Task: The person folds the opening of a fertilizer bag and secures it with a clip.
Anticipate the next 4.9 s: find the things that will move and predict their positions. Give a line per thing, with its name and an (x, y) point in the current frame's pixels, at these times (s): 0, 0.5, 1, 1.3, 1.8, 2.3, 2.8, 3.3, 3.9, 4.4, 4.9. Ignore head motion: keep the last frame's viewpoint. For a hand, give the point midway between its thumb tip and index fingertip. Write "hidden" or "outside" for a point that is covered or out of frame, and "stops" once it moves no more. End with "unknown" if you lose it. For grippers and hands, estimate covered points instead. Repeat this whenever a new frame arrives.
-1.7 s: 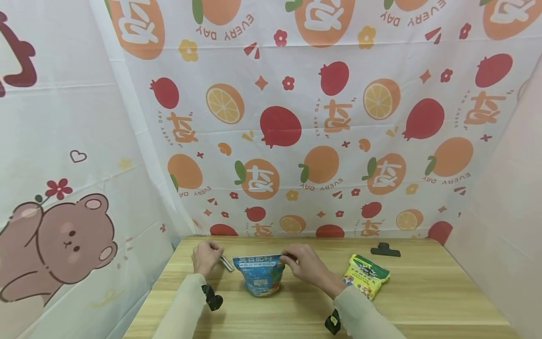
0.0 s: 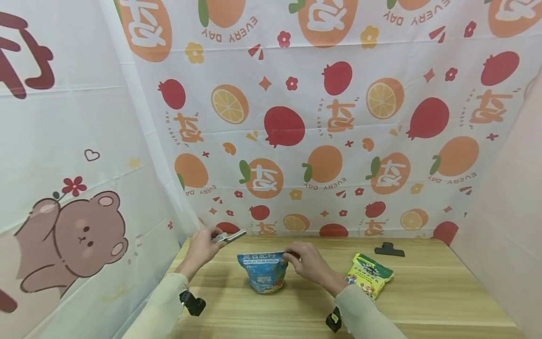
piano-key patterned clip: (225, 241) (231, 241) (237, 247) (237, 251) (240, 254) (246, 255) (253, 255) (258, 255) (262, 253) stops
left hand: (209, 241) (215, 240) (223, 249) (222, 252) (226, 254) (233, 254) (239, 255) (244, 255) (249, 254) stops

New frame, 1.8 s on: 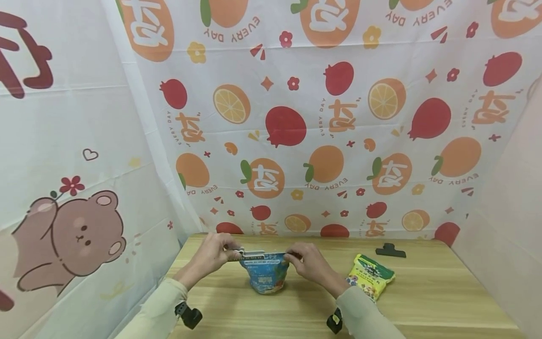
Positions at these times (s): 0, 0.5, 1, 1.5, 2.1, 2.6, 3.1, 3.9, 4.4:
piano-key patterned clip: (240, 254) (247, 255) (254, 255) (259, 255) (263, 253) (266, 252) stops
left hand: (227, 254) (234, 254) (240, 255) (245, 255) (250, 254) (251, 254) stops

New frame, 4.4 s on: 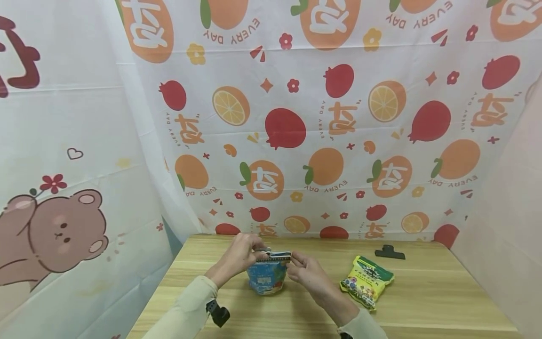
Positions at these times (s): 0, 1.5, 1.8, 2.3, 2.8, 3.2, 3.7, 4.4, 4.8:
left hand: (254, 255) (249, 252) (239, 261) (238, 265) (238, 266) (243, 261) (256, 255) stops

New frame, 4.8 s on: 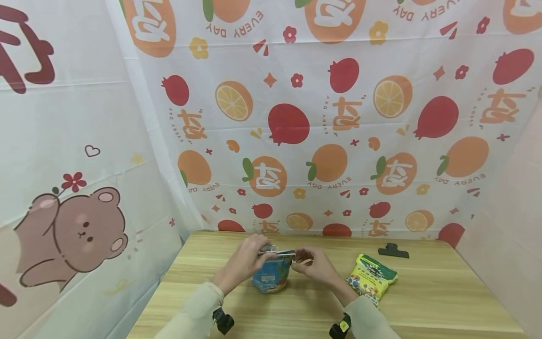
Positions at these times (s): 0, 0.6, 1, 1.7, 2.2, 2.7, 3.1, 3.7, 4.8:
left hand: (261, 255) (242, 258) (242, 259) (243, 263) (239, 258) (242, 258) (242, 258) (250, 256) (259, 256)
right hand: (278, 262) (272, 255) (267, 256) (248, 255) (251, 254) (251, 255) (251, 255) (265, 258) (272, 256)

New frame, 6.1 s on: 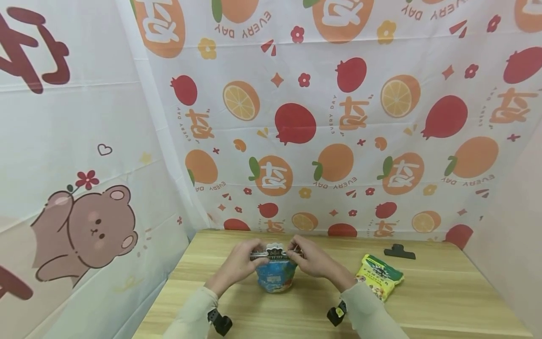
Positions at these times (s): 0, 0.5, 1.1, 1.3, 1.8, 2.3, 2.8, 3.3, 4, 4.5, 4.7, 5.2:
blue fertilizer bag: (275, 273) (274, 273) (274, 272) (274, 272) (274, 272) (275, 271) (274, 270) (274, 265) (271, 262) (270, 261) stops
piano-key patterned clip: (275, 253) (273, 253) (272, 254) (273, 254) (274, 254) (275, 251) (273, 246) (271, 240) (269, 235) stops
left hand: (254, 257) (236, 260) (232, 259) (232, 258) (235, 258) (241, 257) (239, 252) (238, 247) (234, 244) (232, 245) (231, 246) (227, 248)
right hand: (273, 255) (260, 251) (257, 256) (259, 256) (258, 254) (274, 252) (271, 277) (272, 278) (269, 277) stops

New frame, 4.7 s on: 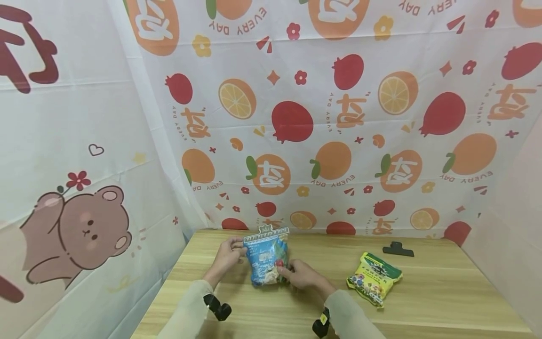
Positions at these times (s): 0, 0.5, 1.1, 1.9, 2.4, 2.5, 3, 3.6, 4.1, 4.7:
blue fertilizer bag: (268, 260) (265, 260) (262, 262) stops
piano-key patterned clip: (266, 234) (264, 236) (261, 241) (259, 243) stops
right hand: (267, 275) (266, 274) (262, 272) (262, 269) (262, 268) (261, 268) (260, 269) (257, 269) (255, 269) (262, 263)

